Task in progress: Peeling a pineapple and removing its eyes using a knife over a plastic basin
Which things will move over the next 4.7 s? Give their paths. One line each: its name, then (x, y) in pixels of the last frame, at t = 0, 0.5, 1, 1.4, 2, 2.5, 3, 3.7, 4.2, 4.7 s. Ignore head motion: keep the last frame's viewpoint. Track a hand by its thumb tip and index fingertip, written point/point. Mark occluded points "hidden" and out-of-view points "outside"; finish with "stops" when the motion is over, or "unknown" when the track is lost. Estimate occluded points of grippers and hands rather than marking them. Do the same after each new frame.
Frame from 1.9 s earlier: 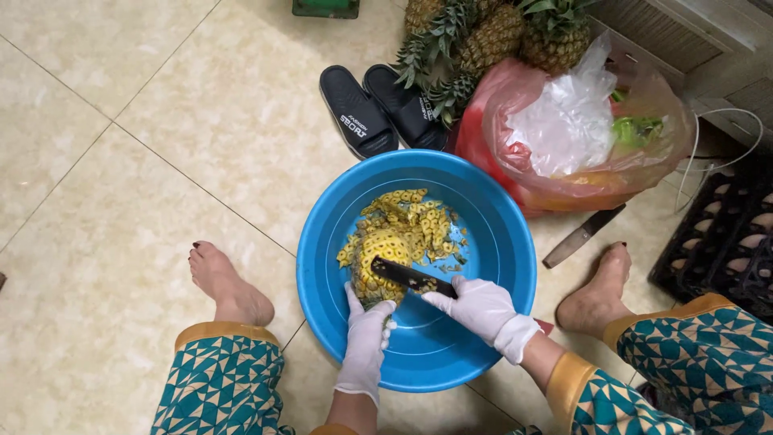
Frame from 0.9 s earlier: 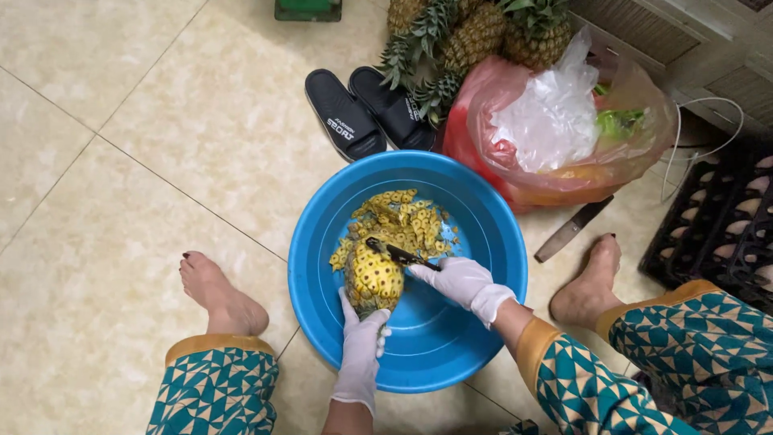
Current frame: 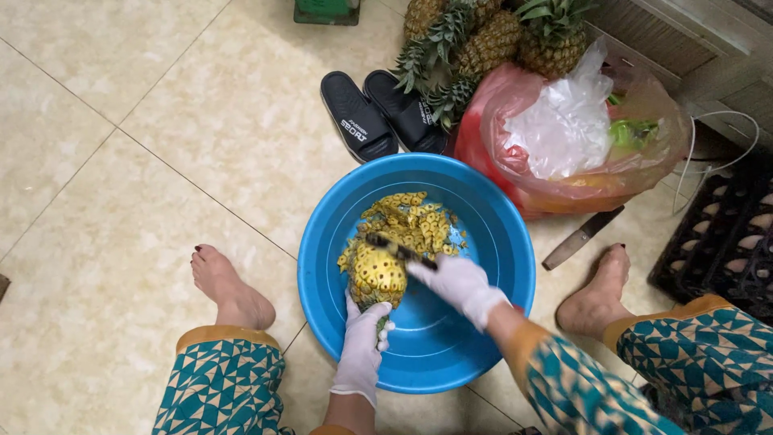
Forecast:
yellow pineapple with green stem: (378, 275) (381, 264) (384, 259) (387, 270) (389, 268) (393, 264) (395, 263) (399, 264) (391, 270) (388, 279)
large black knife with reddish handle: (426, 261) (435, 276) (435, 287) (415, 256) (444, 267) (445, 280) (450, 294) (443, 284) stops
left hand: (388, 306)/(354, 284) (388, 302)/(338, 264) (394, 295)/(347, 271) (390, 304)/(358, 275) (389, 304)/(351, 272) (393, 303)/(355, 267) (396, 303)/(356, 269) (402, 308)/(361, 267) (393, 309)/(354, 271) (392, 316)/(349, 274)
right hand: (407, 265)/(436, 278) (435, 284)/(455, 310) (415, 294)/(447, 296) (398, 259)/(431, 279) (428, 272)/(454, 293) (425, 288)/(456, 284) (430, 300)/(464, 302) (425, 288)/(455, 291) (422, 283)/(450, 295) (423, 281)/(450, 294)

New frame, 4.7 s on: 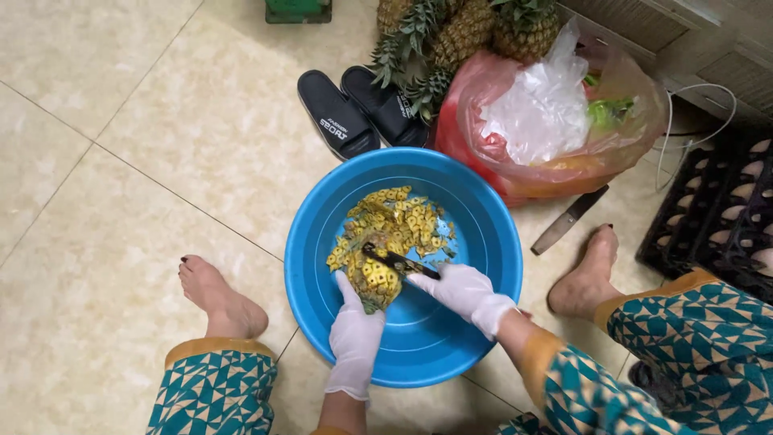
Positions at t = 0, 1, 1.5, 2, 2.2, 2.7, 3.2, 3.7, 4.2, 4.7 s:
large black knife with reddish handle: (426, 272) (422, 270) (413, 267) (408, 252) (410, 258) (410, 257) (408, 244) (415, 254) (444, 296) (432, 283)
left hand: (380, 311)/(335, 273) (379, 306)/(331, 275) (378, 304)/(331, 274) (382, 307)/(334, 276) (380, 311)/(334, 278) (378, 316)/(333, 280) (378, 318)/(334, 279) (370, 288)/(381, 286) (395, 295)/(376, 297) (397, 289)/(379, 290)
right hand: (408, 275)/(436, 285) (411, 276)/(433, 285) (395, 273)/(425, 280) (388, 254)/(418, 264) (395, 261)/(427, 275) (401, 256)/(437, 280) (397, 229)/(415, 273) (412, 249)/(433, 295) (435, 308)/(462, 301) (415, 294)/(448, 289)

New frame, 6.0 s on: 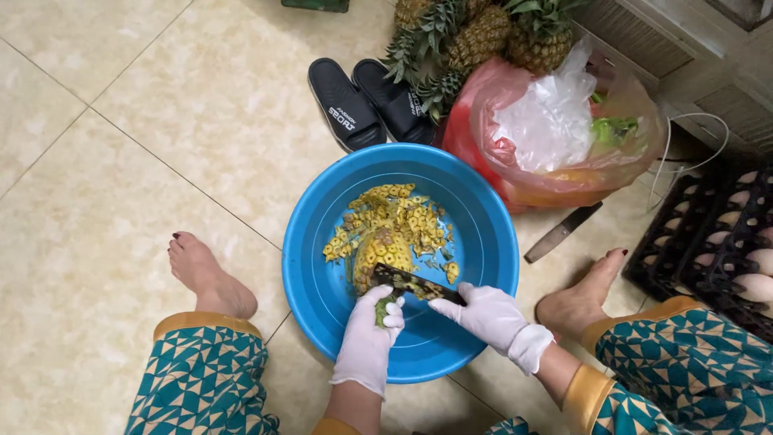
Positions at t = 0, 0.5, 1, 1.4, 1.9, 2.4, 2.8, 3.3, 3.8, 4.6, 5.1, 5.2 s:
yellow pineapple with green stem: (382, 257) (372, 247) (374, 248) (375, 239) (375, 244) (373, 249) (374, 253) (379, 246) (384, 247) (383, 247) (380, 250) (380, 254)
large black knife with reddish handle: (443, 294) (416, 251) (414, 231) (433, 265) (424, 249) (408, 235) (405, 228) (439, 273) (431, 259) (423, 254) (414, 235) (417, 240)
left hand: (391, 288)/(387, 296) (389, 270)/(377, 274) (398, 261)/(378, 265) (385, 266)/(378, 271) (386, 269)/(378, 269) (385, 272)/(364, 271) (384, 284)/(365, 280) (394, 279)/(365, 272) (404, 276)/(359, 267) (399, 276)/(367, 270) (396, 282)/(369, 263) (395, 282)/(371, 267)
right hand: (433, 304)/(463, 306) (403, 257)/(431, 277) (396, 237)/(428, 248) (417, 275)/(446, 273) (409, 256)/(442, 267) (394, 237)/(431, 268) (393, 225)/(418, 260) (425, 283)/(451, 286) (409, 269)/(445, 265) (401, 262)/(435, 262) (397, 237)/(428, 254) (402, 244)/(431, 266)

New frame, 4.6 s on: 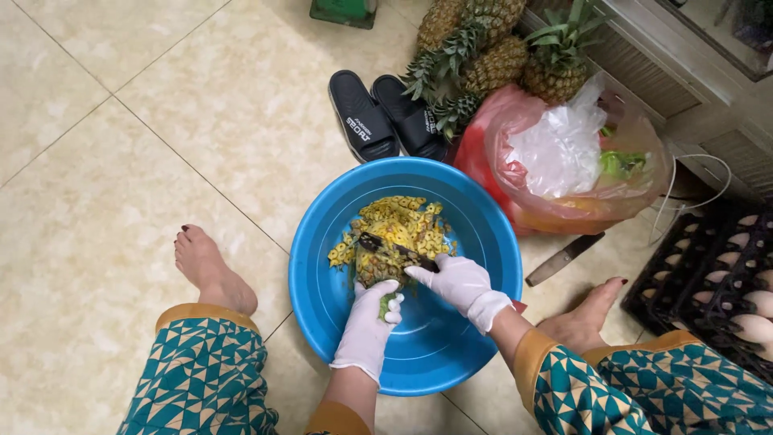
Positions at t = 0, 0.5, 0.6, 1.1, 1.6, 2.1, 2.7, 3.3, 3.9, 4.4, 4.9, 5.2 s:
large black knife with reddish handle: (425, 263) (418, 244) (421, 249) (417, 245) (413, 234) (449, 289) (430, 264) (423, 250) (411, 237) (430, 259) (451, 283) (443, 291)
left hand: (400, 283)/(368, 275) (396, 289)/(371, 268) (395, 289)/(372, 272) (395, 295)/(368, 272) (390, 300)/(357, 276) (400, 291)/(354, 272) (409, 290)/(362, 274) (400, 301)/(356, 273) (390, 306)/(352, 274) (389, 308)/(351, 275) (387, 295)/(360, 271) (391, 295)/(368, 279)
right hand: (404, 269)/(436, 272) (402, 244)/(429, 264) (406, 251)/(432, 275) (405, 247)/(428, 271) (406, 228)/(426, 269) (438, 301)/(470, 300) (408, 267)/(440, 274) (411, 252)/(436, 280) (403, 236)/(428, 273) (398, 230)/(418, 264) (439, 251)/(439, 303) (430, 300)/(455, 305)

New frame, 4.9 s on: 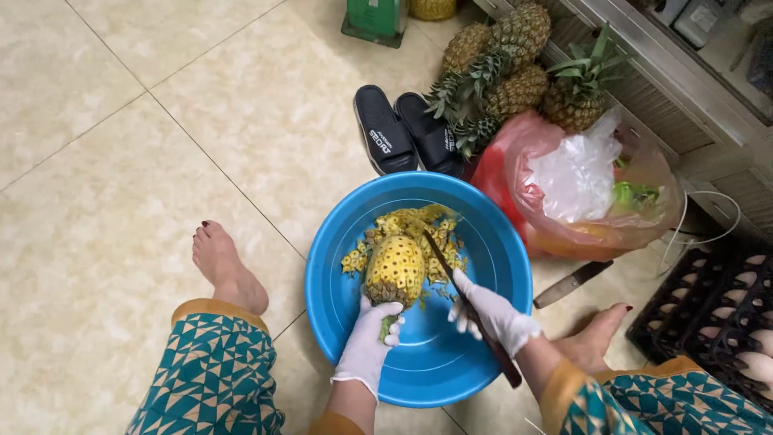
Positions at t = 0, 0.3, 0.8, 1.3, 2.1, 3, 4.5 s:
large black knife with reddish handle: (465, 300) (457, 307) (448, 291) (435, 276) (447, 297) (469, 284) (619, 348)
left hand: (400, 307)/(374, 282) (404, 307)/(382, 290) (406, 308)/(386, 293) (398, 314)/(381, 299) (388, 299)/(384, 308) (398, 299)/(394, 307) (395, 299)/(396, 309)
right hand: (456, 267)/(452, 319) (443, 315)/(467, 323) (435, 296)/(458, 308) (429, 270)/(452, 299) (435, 300)/(448, 306) (456, 251)/(453, 300) (624, 346)/(625, 360)

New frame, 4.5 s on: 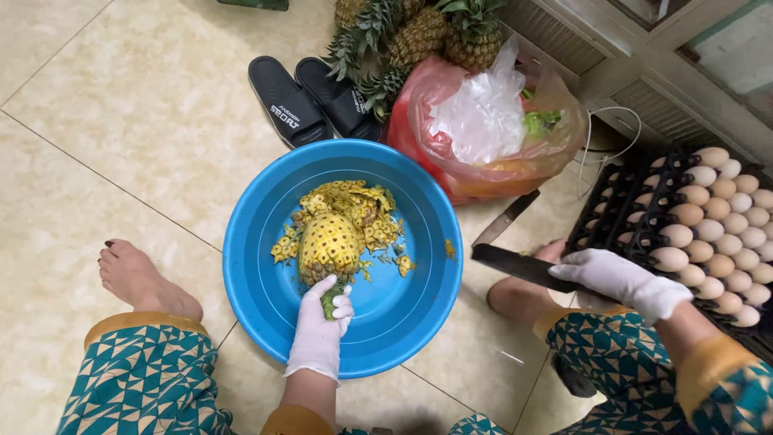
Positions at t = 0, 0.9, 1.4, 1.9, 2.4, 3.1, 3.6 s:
yellow pineapple with green stem: (329, 249) (331, 249) (336, 241) (365, 257) (396, 259) (308, 196) (320, 199)
large black knife with reddish handle: (546, 274) (562, 258) (527, 263) (464, 282) (457, 209) (459, 307) (454, 261)
left hand: (335, 277)/(339, 287) (342, 278)/(347, 285) (347, 275)/(349, 276) (366, 334)/(356, 301) (377, 350)/(384, 291) (320, 294)/(328, 254) (329, 296)/(330, 242)
right hand: (549, 271)/(553, 283) (578, 270)/(541, 247) (529, 282)/(506, 255) (453, 277)/(431, 259) (455, 216)/(431, 224) (435, 284)/(435, 263) (449, 283)/(473, 238)

